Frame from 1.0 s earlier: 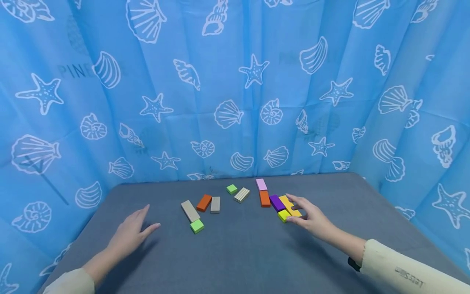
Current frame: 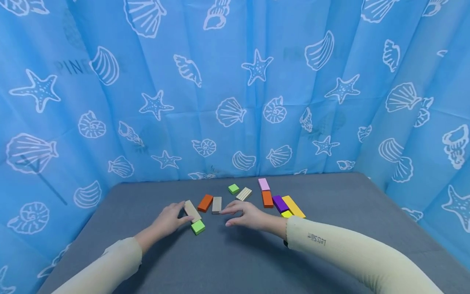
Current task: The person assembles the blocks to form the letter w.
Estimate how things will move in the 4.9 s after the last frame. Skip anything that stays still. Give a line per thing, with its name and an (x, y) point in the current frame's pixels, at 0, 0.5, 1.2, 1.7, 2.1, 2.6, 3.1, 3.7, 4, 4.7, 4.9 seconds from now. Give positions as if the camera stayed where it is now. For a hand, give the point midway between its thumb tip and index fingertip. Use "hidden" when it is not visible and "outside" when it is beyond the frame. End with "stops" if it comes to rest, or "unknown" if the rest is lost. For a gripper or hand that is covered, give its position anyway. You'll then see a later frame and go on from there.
long plain wooden block: (192, 211) (193, 210) (193, 210) (192, 211) (189, 212) (177, 222) (171, 234) (174, 240) (182, 248) (189, 253) (190, 252)
orange block: (205, 203) (205, 203) (205, 203) (205, 202) (204, 201) (204, 198) (189, 203) (191, 206) (189, 212) (186, 221) (185, 222)
left hand: (194, 210) (199, 209) (198, 210) (197, 212) (193, 213) (182, 222) (177, 234) (179, 240) (189, 248) (197, 259) (197, 258)
right hand: (227, 219) (216, 219) (213, 204) (211, 200) (209, 202) (209, 200) (193, 206) (195, 209) (193, 213) (191, 216) (190, 219)

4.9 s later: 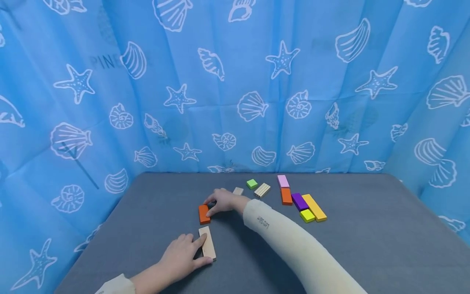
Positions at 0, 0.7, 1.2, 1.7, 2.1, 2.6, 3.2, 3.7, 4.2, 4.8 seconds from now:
green square block: (222, 219) (222, 219) (222, 219) (222, 219) (222, 219) (229, 213) (231, 213) (234, 224) (233, 249) (226, 264)
left hand: (215, 249) (217, 245) (218, 245) (215, 242) (208, 225) (211, 227) stops
right hand: (209, 211) (207, 213) (207, 214) (207, 210) (220, 198) (229, 206) (233, 210) (238, 220) (238, 245) (232, 263)

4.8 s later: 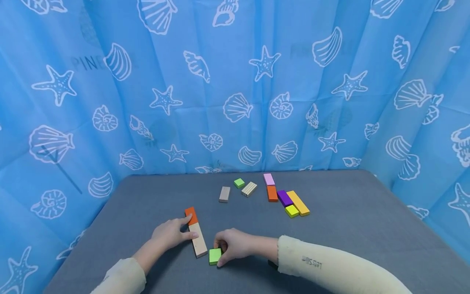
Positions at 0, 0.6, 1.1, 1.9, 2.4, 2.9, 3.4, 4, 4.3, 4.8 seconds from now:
striped wooden block: (249, 189) (249, 189) (249, 189) (249, 189) (249, 189) (249, 189) (249, 188) (248, 189) (248, 190) (244, 197)
right hand: (221, 258) (219, 259) (220, 259) (220, 255) (220, 251) (252, 189) (254, 188) (254, 192) (254, 193) (250, 200)

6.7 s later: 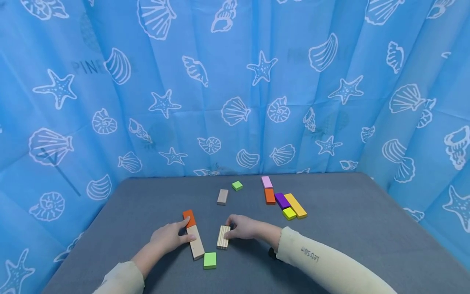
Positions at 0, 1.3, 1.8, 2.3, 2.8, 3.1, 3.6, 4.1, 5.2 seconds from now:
short plain wooden block: (222, 197) (222, 197) (222, 197) (222, 197) (222, 197) (223, 196) (222, 196) (223, 197) (227, 211)
right hand: (229, 234) (229, 240) (230, 234) (233, 207) (230, 196) (229, 196) (228, 197) (229, 198) (232, 212)

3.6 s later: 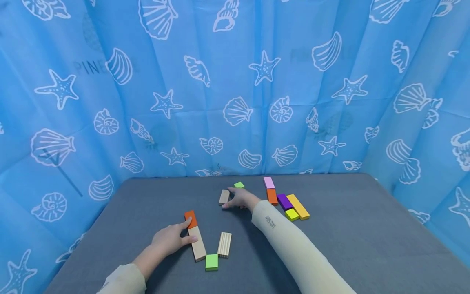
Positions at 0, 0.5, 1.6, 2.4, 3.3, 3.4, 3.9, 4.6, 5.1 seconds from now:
short plain wooden block: (224, 197) (225, 198) (228, 212) (230, 219) (229, 222) stops
right hand: (230, 198) (230, 199) (234, 213) (235, 220) (235, 220) (235, 220) (234, 221) (234, 222) (241, 202)

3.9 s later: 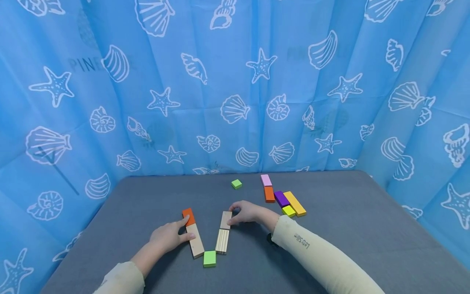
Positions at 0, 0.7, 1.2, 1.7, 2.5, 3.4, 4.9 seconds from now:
green square block: (236, 184) (236, 184) (236, 184) (237, 184) (238, 187) (241, 197) (237, 209)
left hand: (197, 229) (196, 229) (197, 229) (197, 228) (218, 229) (230, 231) (231, 233)
right hand: (232, 219) (232, 219) (239, 199) (242, 185) (242, 188) (246, 199) (242, 211)

